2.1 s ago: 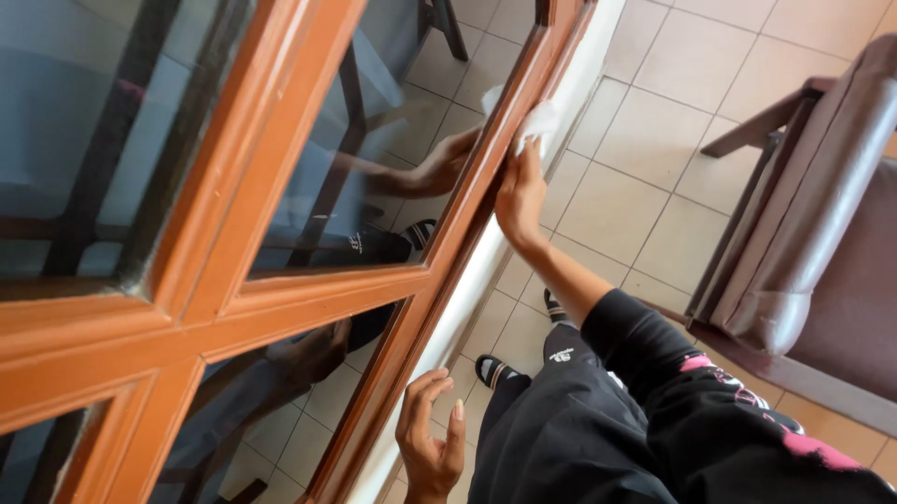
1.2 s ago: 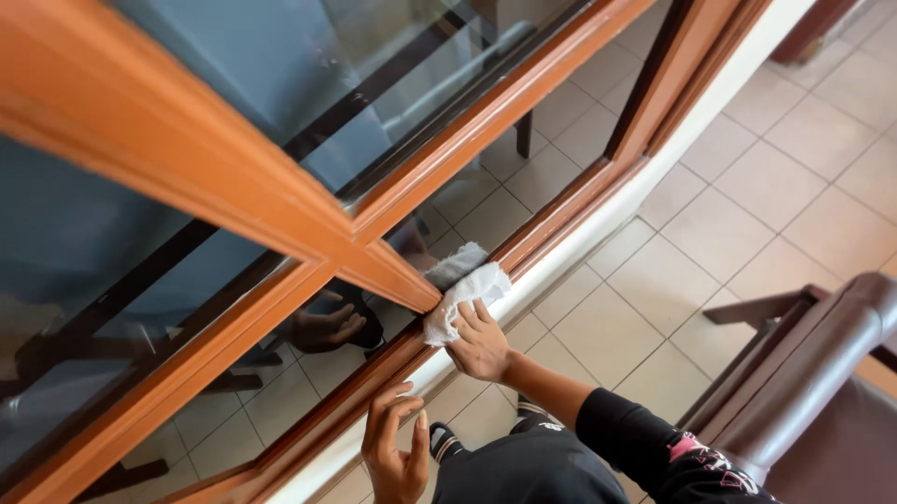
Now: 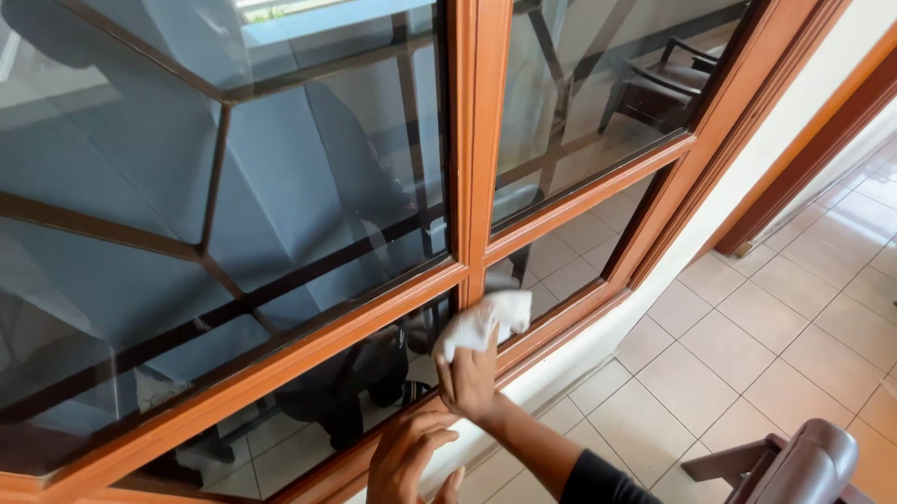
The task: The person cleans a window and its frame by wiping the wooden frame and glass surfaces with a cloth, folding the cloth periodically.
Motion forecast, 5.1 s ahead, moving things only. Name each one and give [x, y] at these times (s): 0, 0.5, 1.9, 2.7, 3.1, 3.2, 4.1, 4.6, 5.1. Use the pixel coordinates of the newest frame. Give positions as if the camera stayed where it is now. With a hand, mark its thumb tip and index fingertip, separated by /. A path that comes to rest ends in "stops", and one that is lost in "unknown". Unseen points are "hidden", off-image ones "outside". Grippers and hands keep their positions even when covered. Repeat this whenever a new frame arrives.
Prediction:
white cleaning cloth: [484, 322] [475, 330] [616, 200] [693, 153] [742, 112] [692, 142] [635, 175] [581, 214] [430, 334]
left hand: [453, 462]/[448, 437] [431, 451]/[431, 418] [526, 348]/[511, 305] [554, 319]/[539, 288] [551, 310]/[532, 287] [552, 310]/[532, 286] [546, 362]/[538, 322] [458, 434]/[452, 413] [410, 453]/[400, 412]
right hand: [440, 353]/[446, 326] [427, 367]/[443, 337] [581, 247]/[610, 182] [647, 200]/[685, 160] [688, 164]/[718, 124] [647, 190]/[688, 146] [620, 207]/[628, 179] [549, 252]/[553, 228] [452, 379]/[436, 341]

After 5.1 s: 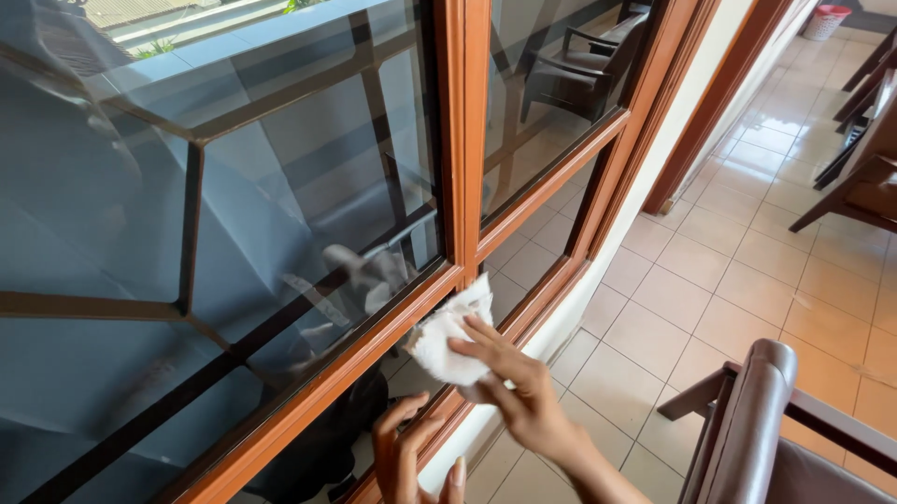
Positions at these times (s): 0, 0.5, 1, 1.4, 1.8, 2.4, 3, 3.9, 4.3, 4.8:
white cleaning cloth: [451, 336] [483, 473] [446, 473] [421, 453] [509, 336] [534, 64] [552, 17] [508, 149] [476, 203] [506, 147]
left hand: [457, 454]/[438, 418] [451, 436]/[464, 427] [429, 479]/[424, 457] [423, 454]/[426, 434] [483, 460]/[464, 378] [561, 315]/[527, 266] [565, 309]/[508, 256] [557, 309]/[505, 254] [559, 311]/[508, 255] [553, 307]/[500, 257]
right hand: [482, 374]/[459, 341] [518, 406]/[473, 396] [478, 452]/[477, 448] [443, 482]/[445, 450] [527, 351]/[546, 332] [530, 117]/[542, 72] [526, 123]/[522, 84] [530, 229]/[516, 214] [519, 267]/[493, 245] [493, 258]/[490, 200]

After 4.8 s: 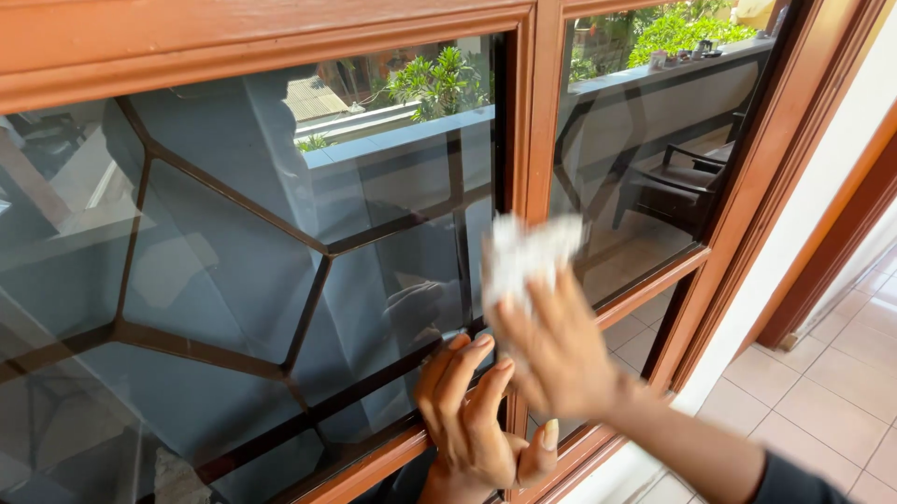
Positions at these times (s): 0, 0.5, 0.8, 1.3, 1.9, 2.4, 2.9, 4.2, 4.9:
white cleaning cloth: [527, 255] [538, 158] [521, 277] [516, 160] outside [760, 13] outside [587, 371] [696, 68]
left hand: [546, 417]/[499, 356] [556, 414]/[511, 355] [550, 410]/[511, 354] [546, 403]/[516, 354] [550, 393]/[529, 352] [552, 398]/[529, 355] [580, 400]/[546, 360] [673, 410]/[584, 319] [674, 418]/[588, 314]
right hand: [505, 355]/[504, 300] [512, 274]/[514, 217] [512, 323]/[511, 303] [516, 218]/[509, 179] [636, 42]/outside [763, 18]/[744, 21] [609, 74]/outside [606, 425]/[590, 406] [636, 246]/[650, 111]

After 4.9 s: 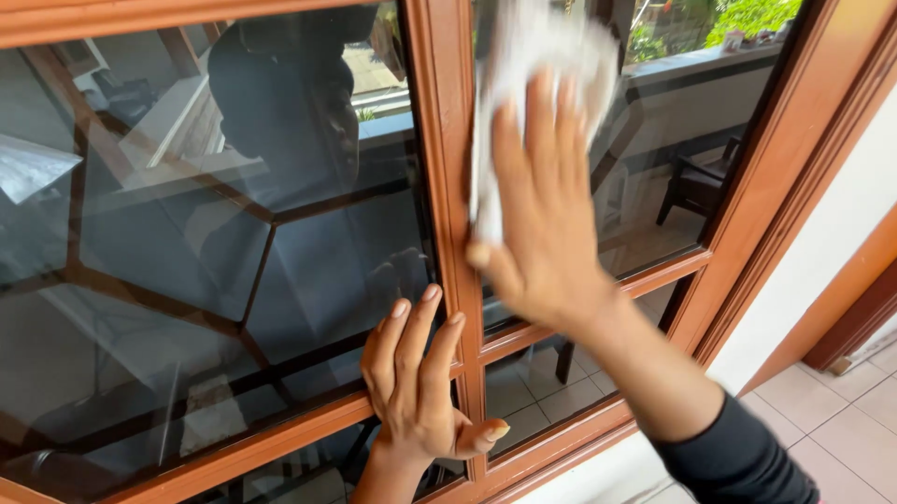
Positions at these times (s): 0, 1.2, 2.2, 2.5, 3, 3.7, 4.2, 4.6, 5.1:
white cleaning cloth: [540, 77] [603, 285] [618, 278] [523, 279] [535, 228] [710, 104] [686, 74] [684, 45] [701, 41]
left hand: [499, 426]/[456, 315] [495, 392]/[441, 321] [482, 382]/[456, 336] [485, 384]/[467, 338] [498, 383]/[474, 339] [518, 330]/[498, 311] [596, 338]/[533, 225] [592, 339]/[524, 231] [598, 345]/[535, 240]
right hand: [475, 254]/[507, 118] [589, 337]/[589, 300] [610, 319]/[607, 286] [515, 340]/[527, 283] [509, 282]/[516, 241] [631, 166]/[660, 113] [626, 158]/[658, 92] [643, 120]/[658, 35] [624, 103]/[667, 21]

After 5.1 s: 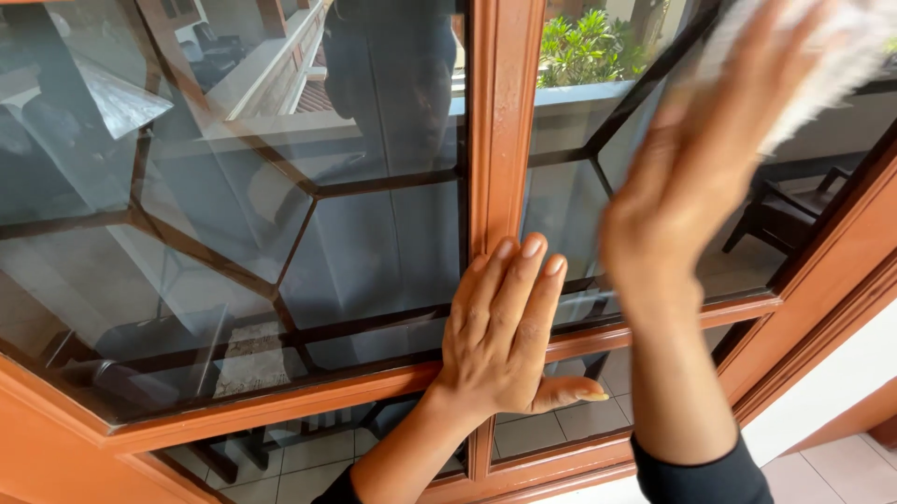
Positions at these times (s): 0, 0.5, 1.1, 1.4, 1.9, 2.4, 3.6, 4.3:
white cleaning cloth: [796, 59] [699, 57] [680, 123] [820, 167] [811, 201] [779, 246] [675, 291] outside
left hand: [604, 391]/[555, 263] [608, 397]/[549, 267] [616, 383]/[555, 259] [620, 378]/[566, 263] [623, 364]/[575, 263] [629, 365]/[584, 266] [689, 359]/[678, 293] [675, 355]/[665, 280]
right hand: [685, 122]/[756, 30] [647, 138]/[670, 38] [615, 210]/[637, 145] [690, 221]/[736, 167] [684, 262]/[742, 227] [681, 293]/[735, 261] [637, 335]/[662, 304] [791, 125]/[896, 51]

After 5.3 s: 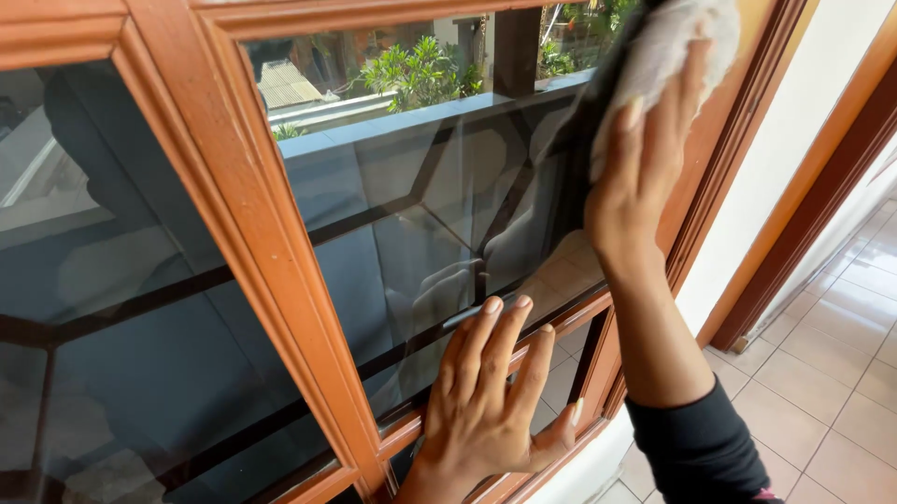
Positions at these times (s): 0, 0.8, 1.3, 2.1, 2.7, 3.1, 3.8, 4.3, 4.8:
white cleaning cloth: [673, 63] [636, 214] [539, 233] [622, 150] [640, 140] [567, 227] [589, 173] [625, 133] [679, 61]
left hand: [572, 400]/[542, 325] [577, 400]/[533, 317] [596, 409]/[538, 324] [579, 441]/[528, 379] [471, 472]/[423, 418] [462, 502]/[418, 419] [465, 502]/[427, 406] [477, 477]/[436, 394] [488, 466]/[443, 388]
right hand: [601, 127]/[632, 59] [593, 276]/[619, 220] [519, 326]/[516, 278] [570, 266]/[580, 212] [568, 226]/[610, 166] [509, 318]/[535, 243] [514, 261]/[575, 184] [552, 195]/[611, 142] [624, 125]/[659, 72]

